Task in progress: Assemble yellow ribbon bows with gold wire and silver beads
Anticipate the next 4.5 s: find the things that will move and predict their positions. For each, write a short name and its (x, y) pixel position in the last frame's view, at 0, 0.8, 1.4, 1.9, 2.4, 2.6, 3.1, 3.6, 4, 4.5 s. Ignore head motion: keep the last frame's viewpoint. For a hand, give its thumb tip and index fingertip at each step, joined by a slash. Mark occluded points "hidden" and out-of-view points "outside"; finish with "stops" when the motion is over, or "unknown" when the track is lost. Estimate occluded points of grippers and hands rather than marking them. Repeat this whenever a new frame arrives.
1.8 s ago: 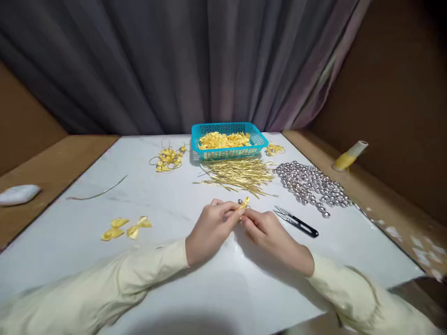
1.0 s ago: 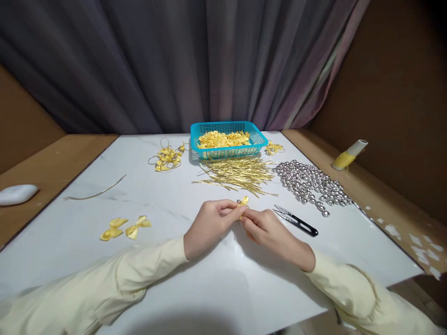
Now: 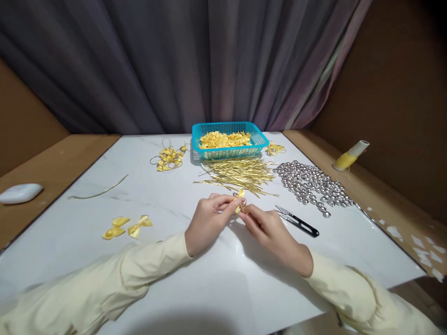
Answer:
yellow ribbon bow with gold wire and silver bead: (240, 201) (242, 203) (241, 201) (240, 201) (241, 203) (241, 203) (243, 202) (242, 201) (239, 200) (245, 209)
left hand: (241, 202)/(244, 203) (242, 206)/(247, 204) (241, 201)/(245, 202) (242, 198)/(247, 201) (243, 199)/(249, 203) (243, 200)/(250, 203) (243, 201)/(252, 202) (242, 203)/(249, 200) (237, 202)/(242, 204) (244, 220)/(252, 224)
right hand: (243, 215)/(243, 225) (244, 216)/(246, 228) (241, 216)/(242, 226) (242, 220)/(240, 223) (245, 224)/(241, 226) (245, 224)/(242, 225) (245, 220)/(244, 231) (243, 219)/(245, 230) (247, 222)/(244, 225) (250, 203)/(249, 212)

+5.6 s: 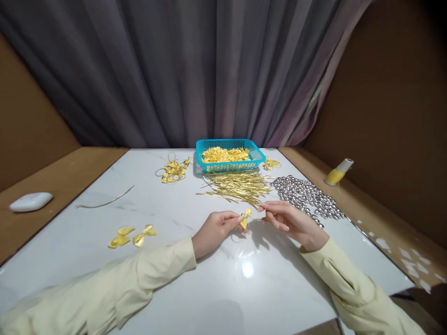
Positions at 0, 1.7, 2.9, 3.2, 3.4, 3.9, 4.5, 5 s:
yellow ribbon bow with gold wire and silver bead: (245, 219) (253, 229) (233, 218) (231, 218) (233, 217) (236, 215) (238, 215) (241, 213)
right hand: (263, 205)/(259, 212) (265, 228)/(250, 217) (279, 193)/(275, 202) (250, 216)/(244, 222) (235, 220)/(239, 234) (235, 226)/(236, 244) (239, 224)/(246, 247) (240, 225)/(249, 243)

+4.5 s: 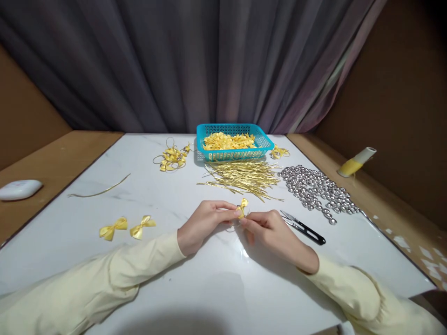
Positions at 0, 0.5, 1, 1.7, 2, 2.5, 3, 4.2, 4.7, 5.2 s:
left hand: (243, 212)/(243, 214) (246, 211)/(247, 215) (245, 208)/(247, 210) (249, 209)/(249, 210) (252, 207)/(248, 211) (245, 200)/(242, 204) (242, 203)/(242, 207) (243, 213)/(246, 216) (244, 215)/(247, 217) (243, 211)/(242, 214)
right hand: (244, 219)/(252, 244) (245, 220)/(256, 241) (245, 219)/(256, 239) (245, 218)/(254, 239) (245, 216)/(250, 243) (247, 214)/(248, 207) (248, 212)/(247, 219) (256, 207)/(258, 219) (259, 206)/(253, 214) (258, 208)/(255, 218)

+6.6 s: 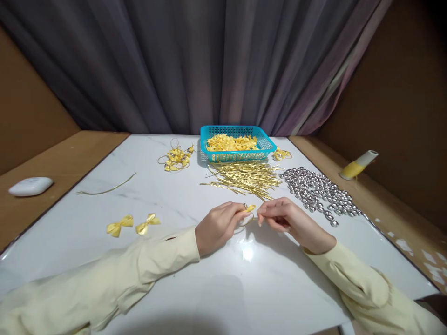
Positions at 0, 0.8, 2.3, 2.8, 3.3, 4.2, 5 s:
yellow ribbon bow with gold wire and silver bead: (249, 209) (245, 205) (249, 207) (249, 208) (250, 209) (245, 196) (239, 193)
left hand: (245, 215)/(247, 216) (249, 202)/(246, 210) (250, 211)/(253, 208) (251, 210)/(256, 207) (249, 209)/(260, 213) (250, 195)/(252, 203) (244, 190)/(244, 194)
right hand: (262, 213)/(261, 224) (246, 223)/(249, 215) (252, 219)/(249, 228) (253, 218)/(249, 228) (253, 218)/(250, 230) (250, 219)/(252, 226) (270, 209)/(264, 192)

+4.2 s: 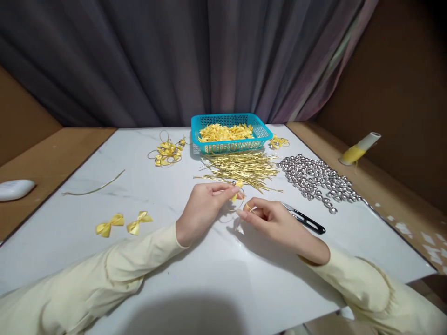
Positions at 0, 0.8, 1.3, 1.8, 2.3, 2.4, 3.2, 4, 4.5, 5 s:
yellow ribbon bow with gold wire and silver bead: (237, 190) (230, 187) (230, 187) (231, 191) (238, 200) (239, 201) (243, 201) (242, 201) (240, 196) (233, 190)
left hand: (241, 188)/(244, 196) (235, 183)/(235, 188) (233, 186)/(234, 190) (235, 191)/(236, 193) (240, 198)/(242, 206) (241, 198)/(243, 207) (241, 199)/(250, 211) (241, 199)/(250, 210) (243, 194)/(247, 201) (237, 187)/(240, 192)
right hand: (242, 213)/(245, 221) (263, 202)/(256, 184) (249, 211)/(249, 202) (244, 214)/(245, 214) (240, 211)/(236, 216) (240, 210)/(237, 219) (245, 208)/(245, 221) (248, 206)/(248, 221) (244, 208)/(242, 217) (245, 211)/(243, 216)

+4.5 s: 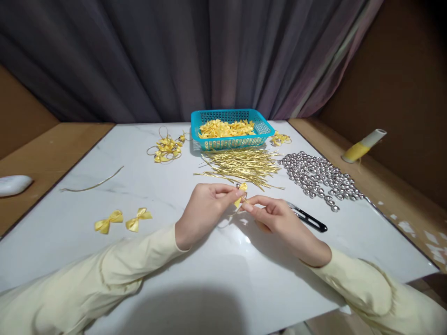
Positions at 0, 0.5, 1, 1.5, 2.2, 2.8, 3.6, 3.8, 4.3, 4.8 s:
yellow ribbon bow with gold wire and silver bead: (241, 194) (234, 187) (233, 189) (238, 196) (244, 200) (246, 198) (238, 194) (243, 207) (243, 212) (243, 221)
left hand: (245, 191)/(248, 198) (238, 184)/(241, 189) (236, 186)/(239, 194) (239, 195)/(242, 203) (245, 200)/(248, 204) (249, 199)/(249, 205) (240, 194)/(242, 203) (243, 209)/(246, 220) (240, 217)/(240, 229) (245, 222)/(243, 233)
right hand: (245, 205)/(243, 214) (246, 209)/(244, 214) (252, 201)/(251, 201) (244, 211)/(246, 207) (246, 212)/(242, 220) (246, 210)/(246, 224) (265, 189)/(262, 193) (254, 206)/(255, 214) (256, 220)/(254, 226) (251, 223)/(257, 232)

